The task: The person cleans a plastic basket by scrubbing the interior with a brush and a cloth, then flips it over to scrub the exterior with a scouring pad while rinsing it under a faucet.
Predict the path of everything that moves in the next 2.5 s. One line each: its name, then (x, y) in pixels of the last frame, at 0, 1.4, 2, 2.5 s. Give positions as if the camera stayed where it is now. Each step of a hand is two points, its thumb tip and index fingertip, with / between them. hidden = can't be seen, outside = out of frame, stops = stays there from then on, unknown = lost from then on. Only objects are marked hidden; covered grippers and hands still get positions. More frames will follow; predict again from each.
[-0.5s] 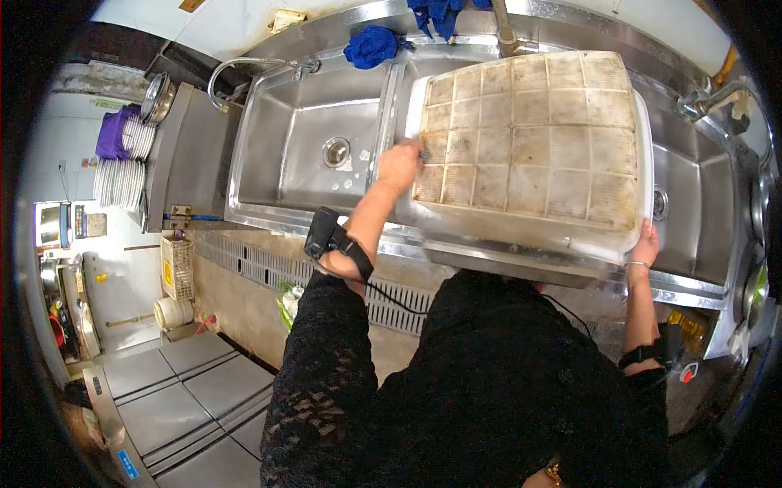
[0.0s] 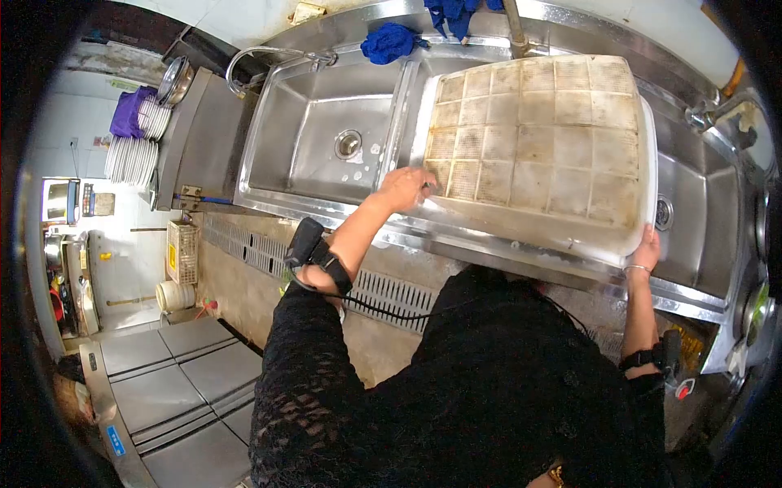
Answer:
steel wool scouring pad: (431, 185) (441, 165) (435, 176) (424, 184)
left hand: (427, 192)/(430, 187) (445, 166)/(442, 162) (428, 180)/(428, 177) (423, 190)/(418, 184)

